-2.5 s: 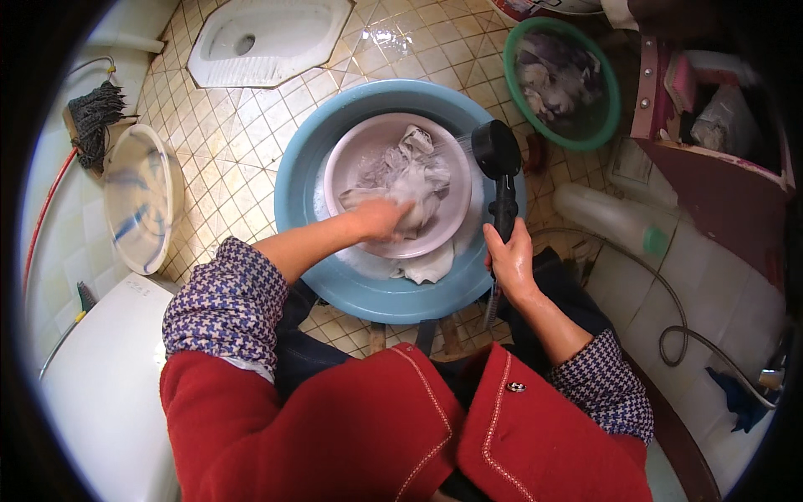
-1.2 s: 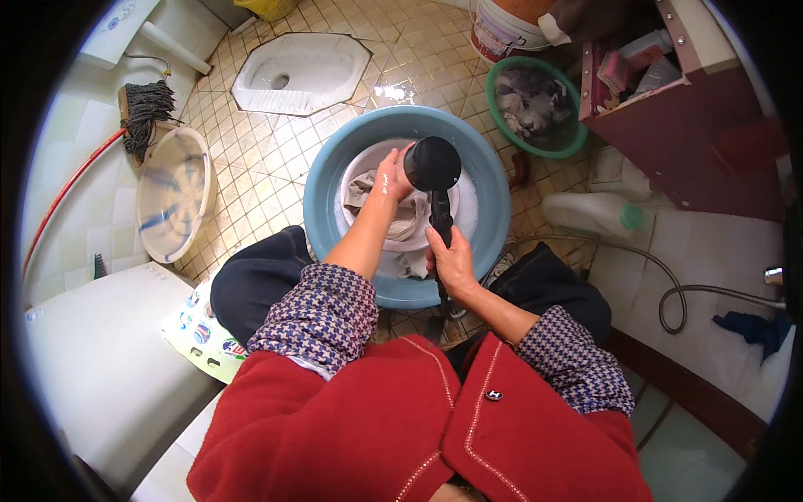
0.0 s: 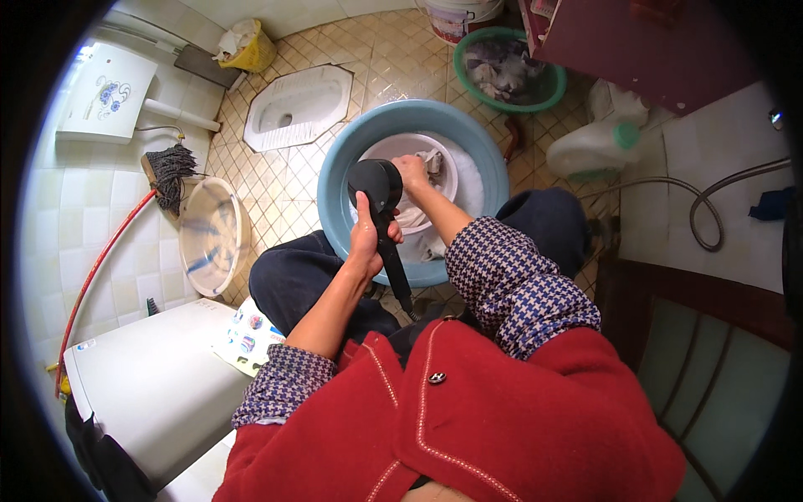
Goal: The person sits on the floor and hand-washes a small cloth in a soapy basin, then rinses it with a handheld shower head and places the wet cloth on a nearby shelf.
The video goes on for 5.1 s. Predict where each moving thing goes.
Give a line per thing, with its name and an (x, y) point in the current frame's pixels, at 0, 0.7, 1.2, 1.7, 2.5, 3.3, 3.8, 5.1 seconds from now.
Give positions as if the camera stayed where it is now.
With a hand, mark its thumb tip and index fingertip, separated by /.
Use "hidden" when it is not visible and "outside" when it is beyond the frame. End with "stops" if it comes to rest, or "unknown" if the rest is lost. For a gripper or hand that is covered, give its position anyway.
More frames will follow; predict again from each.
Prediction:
black handheld shower head: (380, 211) (384, 196) (414, 185) (419, 185) (405, 197) (408, 199) stops
left hand: (357, 192)/(396, 214) (362, 179)/(388, 188) (374, 166)/(400, 155) (376, 172)/(395, 160) (392, 178)/(395, 177) (392, 172)/(405, 175) (389, 170)/(405, 165) (389, 171)/(401, 167)
right hand: (390, 159)/(389, 163) (393, 202)/(393, 204) (419, 223)/(432, 224) (421, 215)/(431, 226) (412, 228)/(422, 238) stops

